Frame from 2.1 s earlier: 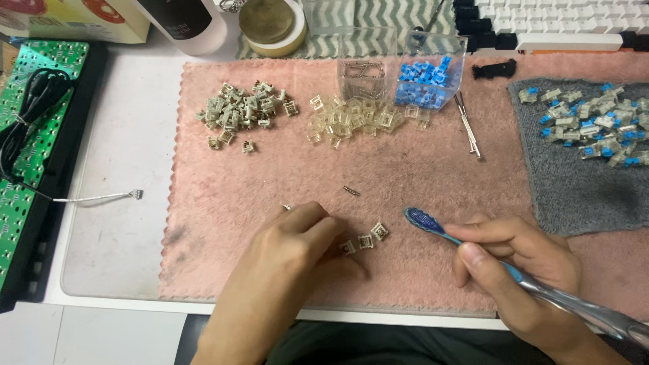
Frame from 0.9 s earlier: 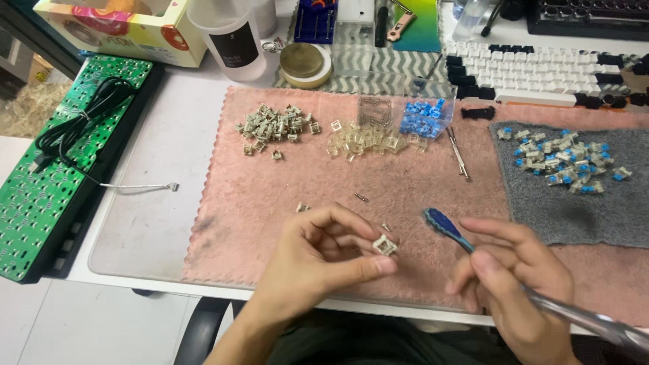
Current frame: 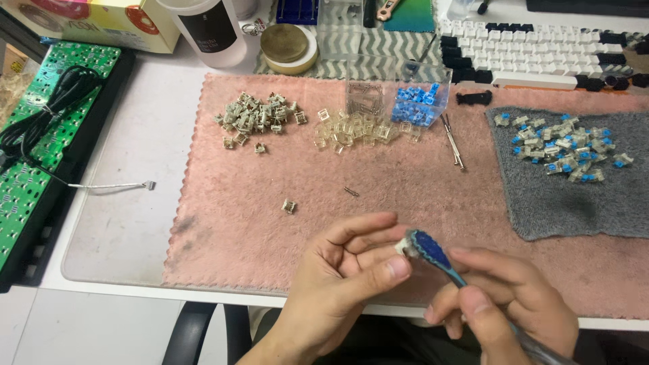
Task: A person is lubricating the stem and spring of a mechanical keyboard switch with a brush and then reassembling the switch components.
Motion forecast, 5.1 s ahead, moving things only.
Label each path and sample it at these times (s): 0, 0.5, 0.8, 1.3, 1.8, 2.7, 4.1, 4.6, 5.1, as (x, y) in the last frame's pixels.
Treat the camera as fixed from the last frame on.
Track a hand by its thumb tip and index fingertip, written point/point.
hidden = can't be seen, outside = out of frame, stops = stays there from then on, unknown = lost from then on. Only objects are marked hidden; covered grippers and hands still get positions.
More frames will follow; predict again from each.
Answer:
blue and silver toothbrush: (497, 314) (486, 308) (490, 307) (490, 303) (483, 301) (492, 292) (490, 255) (493, 253) (508, 275)
beige switch bottom housing: (406, 246) (415, 256) (415, 249) (399, 269) (392, 275) hidden hidden (350, 225) (350, 225)
beige switch bottom housing: (289, 206) (289, 206) (289, 206) (289, 206) (289, 206) (289, 206) (289, 206) (289, 206) (329, 219)
left hand: (397, 269)/(391, 221) (412, 274)/(408, 219) (406, 273)/(401, 212) (389, 292)/(391, 208) (388, 291)/(397, 229) (377, 294)/(402, 258) (342, 239)/(364, 216) (281, 226)/(290, 178) (330, 232)/(330, 218)
right hand: (468, 288)/(455, 252) (455, 281)/(443, 245) (459, 278)/(452, 246) (443, 294)/(411, 273) (433, 293)/(404, 274) (437, 285)/(408, 279) (441, 235)/(421, 224) (442, 233)/(422, 220) (461, 243)/(444, 214)

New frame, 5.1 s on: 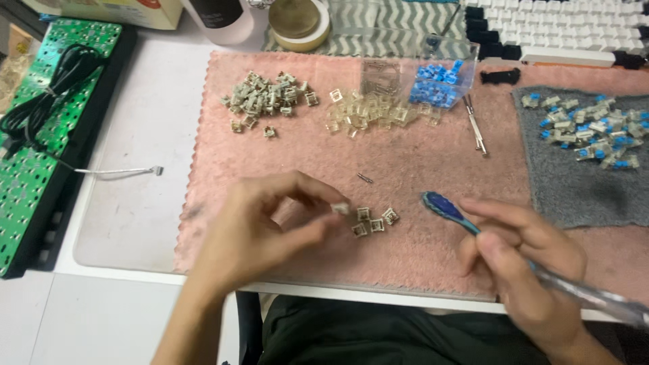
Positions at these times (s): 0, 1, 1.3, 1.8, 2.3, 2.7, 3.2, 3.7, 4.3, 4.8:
blue and silver toothbrush: (535, 271) (518, 310) (519, 309) (523, 308) (535, 292) (534, 276) (536, 272) (534, 278) (529, 270) (540, 242)
beige switch bottom housing: (342, 209) (416, 248) (408, 242) (410, 245) (409, 250) (409, 251) (406, 249) (403, 247) (373, 217) (351, 196)
left hand: (344, 224)/(343, 209) (420, 262)/(425, 255) (417, 255)/(422, 246) (416, 257)/(422, 247) (418, 268)/(422, 236) (419, 257)/(411, 253) (413, 253)/(417, 240) (404, 254)/(415, 235) (396, 260)/(430, 245) (354, 204)/(359, 190)
right hand: (484, 236)/(465, 204) (467, 275)/(445, 238) (469, 275)/(445, 240) (477, 276)/(452, 245) (478, 277)/(440, 250) (473, 264)/(439, 239) (472, 260)/(439, 236) (470, 267)/(436, 245) (468, 262)/(434, 248) (487, 218)/(466, 207)

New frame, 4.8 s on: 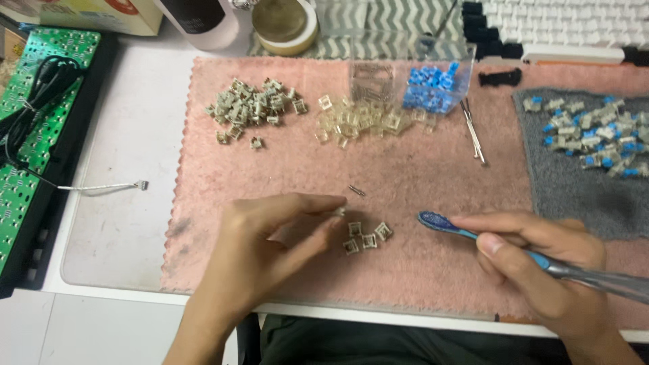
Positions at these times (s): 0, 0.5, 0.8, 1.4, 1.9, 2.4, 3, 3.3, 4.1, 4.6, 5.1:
blue and silver toothbrush: (540, 262) (529, 258) (525, 259) (504, 254) (526, 284) (565, 317) (563, 302) (547, 291) (542, 294) (547, 296) (541, 300)
beige switch bottom housing: (340, 212) (371, 222) (368, 224) stops
clear switch top housing: hidden hidden hidden hidden hidden (425, 260) (426, 281) (416, 270) (408, 276) (412, 271) (409, 276)
left hand: (339, 226)/(345, 210) (371, 224)/(374, 212) (362, 219)/(373, 199) (331, 157)/(328, 132) (346, 134)/(348, 113) (421, 286)/(423, 208) (444, 303)/(433, 212) (442, 292)/(419, 219) (450, 299)/(419, 222) (450, 294)/(418, 214) (436, 293)/(415, 214)
right hand: (483, 235)/(461, 221) (479, 239)/(458, 219) (472, 235)/(451, 216) (467, 220)/(443, 206) (486, 242)/(457, 220) (500, 289)/(476, 267) (489, 288)/(501, 316) (472, 282)/(485, 306) (469, 282)/(470, 308) (474, 282)/(478, 301) (469, 290)/(470, 305)

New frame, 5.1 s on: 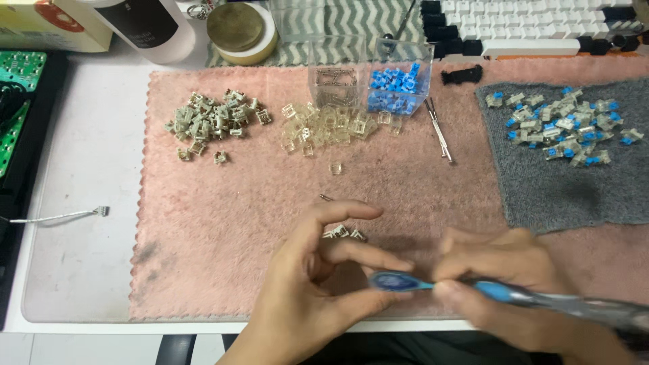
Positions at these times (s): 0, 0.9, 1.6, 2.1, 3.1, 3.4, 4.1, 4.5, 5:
blue and silver toothbrush: (505, 294) (505, 309) (509, 305) (511, 258) (517, 253) (514, 251) (522, 305) (516, 299) (529, 295)
clear switch top housing: (375, 281) (409, 283) (388, 258) (349, 220) (390, 232) stops
clear switch top housing: (336, 168) (336, 168) (336, 168) (336, 168) (336, 168) (336, 168) (400, 229) (396, 248) (396, 264)
left hand: (401, 297)/(377, 217) (415, 317)/(423, 286) (387, 276)/(379, 255) (346, 231)/(351, 217) (375, 243)/(368, 207) (310, 181)/(314, 164) (400, 250)/(385, 178) (406, 272)/(393, 196) (439, 289)/(428, 225)
right hand: (435, 289)/(440, 304) (459, 290)/(439, 284) (461, 283)/(440, 291) (463, 232)/(448, 243) (465, 225)/(450, 238) (463, 223)/(447, 234) (464, 275)/(444, 285) (463, 277)/(439, 287) (462, 279)/(454, 297)

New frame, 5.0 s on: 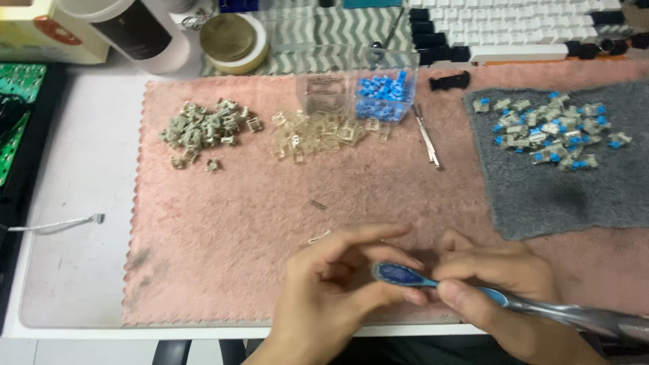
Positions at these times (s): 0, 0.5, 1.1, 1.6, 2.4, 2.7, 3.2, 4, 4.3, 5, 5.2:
blue and silver toothbrush: (505, 300) (499, 306) (482, 309) (469, 310) (496, 302) (479, 308) (491, 309) (482, 315) (484, 316) (539, 273) (537, 265)
clear switch top housing: (378, 271) (378, 268) (381, 272) (371, 274) (377, 268) (379, 270) (383, 271) (373, 248) (370, 250) (373, 243) (374, 240)
left hand: (417, 295)/(407, 232) (406, 294)/(392, 227) (370, 293)/(367, 239) (381, 295)/(381, 252) (364, 275)/(370, 231) (369, 278)/(366, 228) (365, 276)/(362, 238) (370, 278)/(361, 232) (370, 278)/(371, 236) (403, 240)/(411, 228) (411, 236)/(423, 228)
right hand: (441, 285)/(434, 303) (444, 290)/(441, 300) (441, 293)/(434, 308) (424, 307)/(403, 298) (450, 283)/(423, 280) (430, 289)/(405, 284) (437, 290)/(418, 310) (430, 286)/(409, 291) (431, 286)/(407, 288) (468, 231)/(449, 250) (467, 224)/(450, 248)

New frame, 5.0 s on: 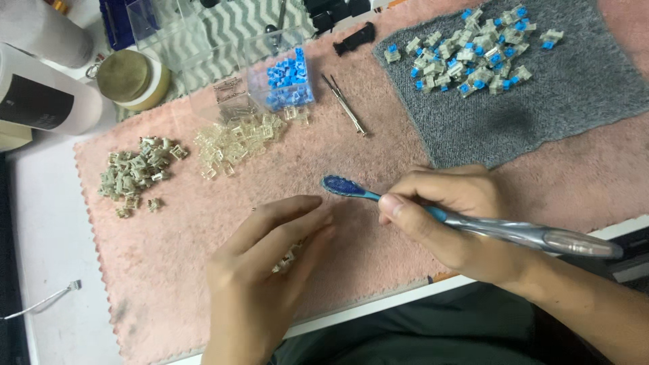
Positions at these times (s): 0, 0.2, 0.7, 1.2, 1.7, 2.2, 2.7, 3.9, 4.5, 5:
blue and silver toothbrush: (467, 223) (468, 214) (465, 212) (461, 214) (419, 290) (441, 272) (444, 282) (448, 279) (450, 276) (446, 270)
clear switch top housing: hidden hidden hidden hidden (314, 213) (370, 239) (367, 241) (358, 246) (354, 245) (361, 235)
left hand: (327, 230)/(330, 216) (340, 222)/(351, 209) (236, 184)/(230, 165) (238, 159)/(230, 153) (304, 227)/(303, 210) (378, 273)/(366, 239) (398, 264)/(390, 241) (372, 261)/(359, 232) (350, 264)/(349, 228) (357, 246)/(351, 217)
right hand: (385, 202)/(381, 223) (388, 193)/(385, 220) (394, 188)/(388, 217) (391, 190)/(387, 217) (375, 284)/(371, 280) (416, 268)/(397, 251) (409, 282)/(425, 303) (409, 273)/(439, 292) (413, 261)/(440, 293) (408, 254)/(431, 290)

